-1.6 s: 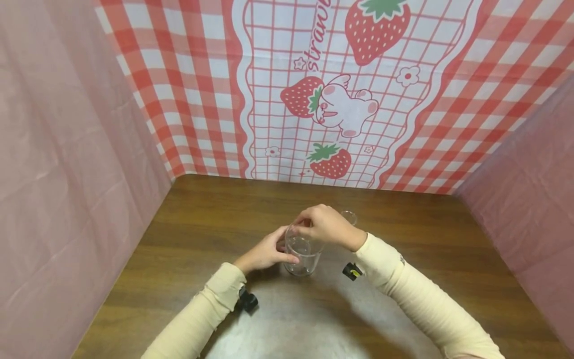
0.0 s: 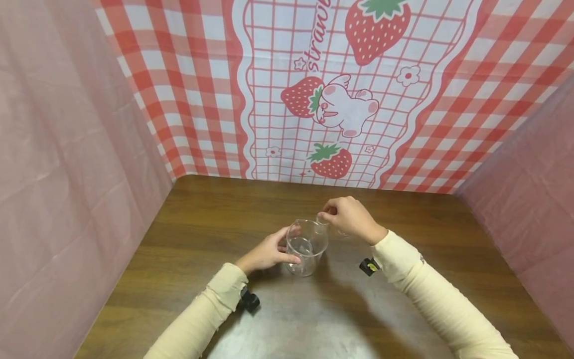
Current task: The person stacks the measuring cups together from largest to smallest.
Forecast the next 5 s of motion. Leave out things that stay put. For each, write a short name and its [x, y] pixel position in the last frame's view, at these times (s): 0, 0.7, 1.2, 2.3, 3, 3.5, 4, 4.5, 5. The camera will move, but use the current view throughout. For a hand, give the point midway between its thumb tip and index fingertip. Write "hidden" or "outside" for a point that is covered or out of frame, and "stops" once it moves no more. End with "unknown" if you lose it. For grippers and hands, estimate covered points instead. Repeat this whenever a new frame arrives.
right hand: [325, 215] [335, 214] [340, 214] [353, 219] stops

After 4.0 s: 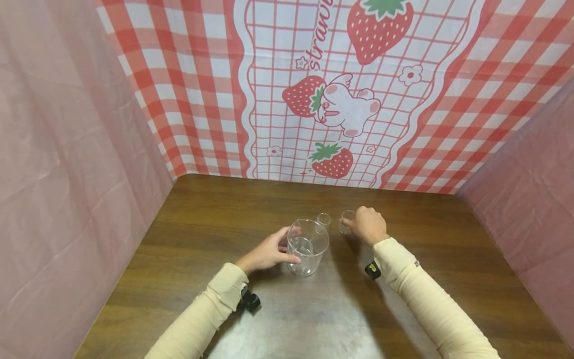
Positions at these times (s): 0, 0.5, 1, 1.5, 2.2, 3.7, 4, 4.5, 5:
medium clear glass measuring cup: [347, 222] [348, 224] [347, 222] [347, 220] [345, 216] [345, 212] [344, 212] [343, 210] [340, 208]
right hand: [355, 222] [355, 224] [355, 221] [354, 218] [352, 216] [352, 213] [351, 212] [350, 208] [348, 206]

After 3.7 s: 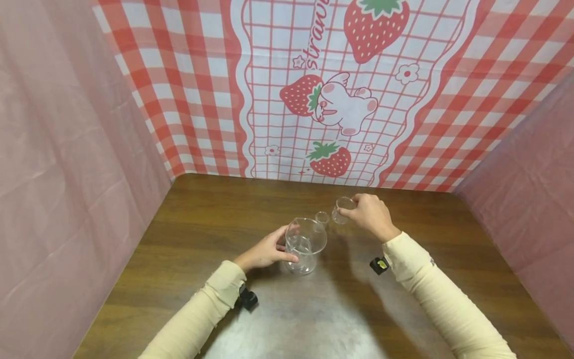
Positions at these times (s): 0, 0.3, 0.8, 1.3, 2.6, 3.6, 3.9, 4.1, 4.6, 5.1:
medium clear glass measuring cup: [343, 210] [342, 210] [341, 208] [338, 206] [333, 204] [326, 205] [325, 205] [324, 206] [318, 212] [313, 217]
right hand: [350, 211] [349, 210] [348, 207] [345, 204] [338, 204] [331, 204] [330, 204] [329, 205] [324, 211] [319, 215]

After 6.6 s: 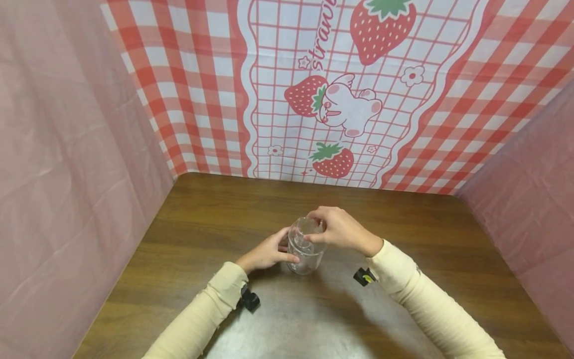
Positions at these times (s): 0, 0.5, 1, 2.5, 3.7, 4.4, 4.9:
medium clear glass measuring cup: [309, 232] [307, 238] [305, 242] [304, 247] stops
right hand: [311, 230] [309, 236] [309, 242] [310, 245] [311, 246] [310, 228] [325, 214]

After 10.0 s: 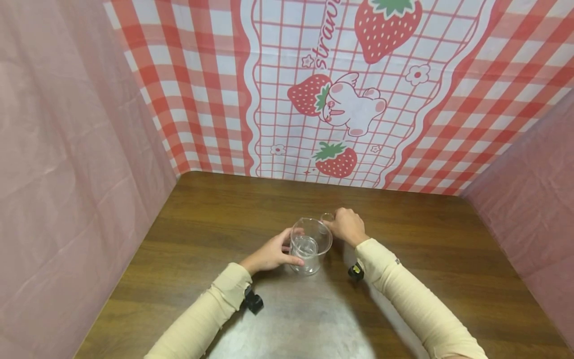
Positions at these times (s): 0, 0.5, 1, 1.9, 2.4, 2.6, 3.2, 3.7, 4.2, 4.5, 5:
small clear glass measuring cup: [326, 221] [328, 220] [328, 217] [329, 213] [330, 209] [330, 208] [328, 208] [325, 207] [322, 209] [318, 211] [311, 219]
right hand: [331, 224] [333, 224] [333, 218] [334, 211] [334, 209] [335, 208] [333, 207] [331, 206] [327, 208] [324, 210] [317, 217]

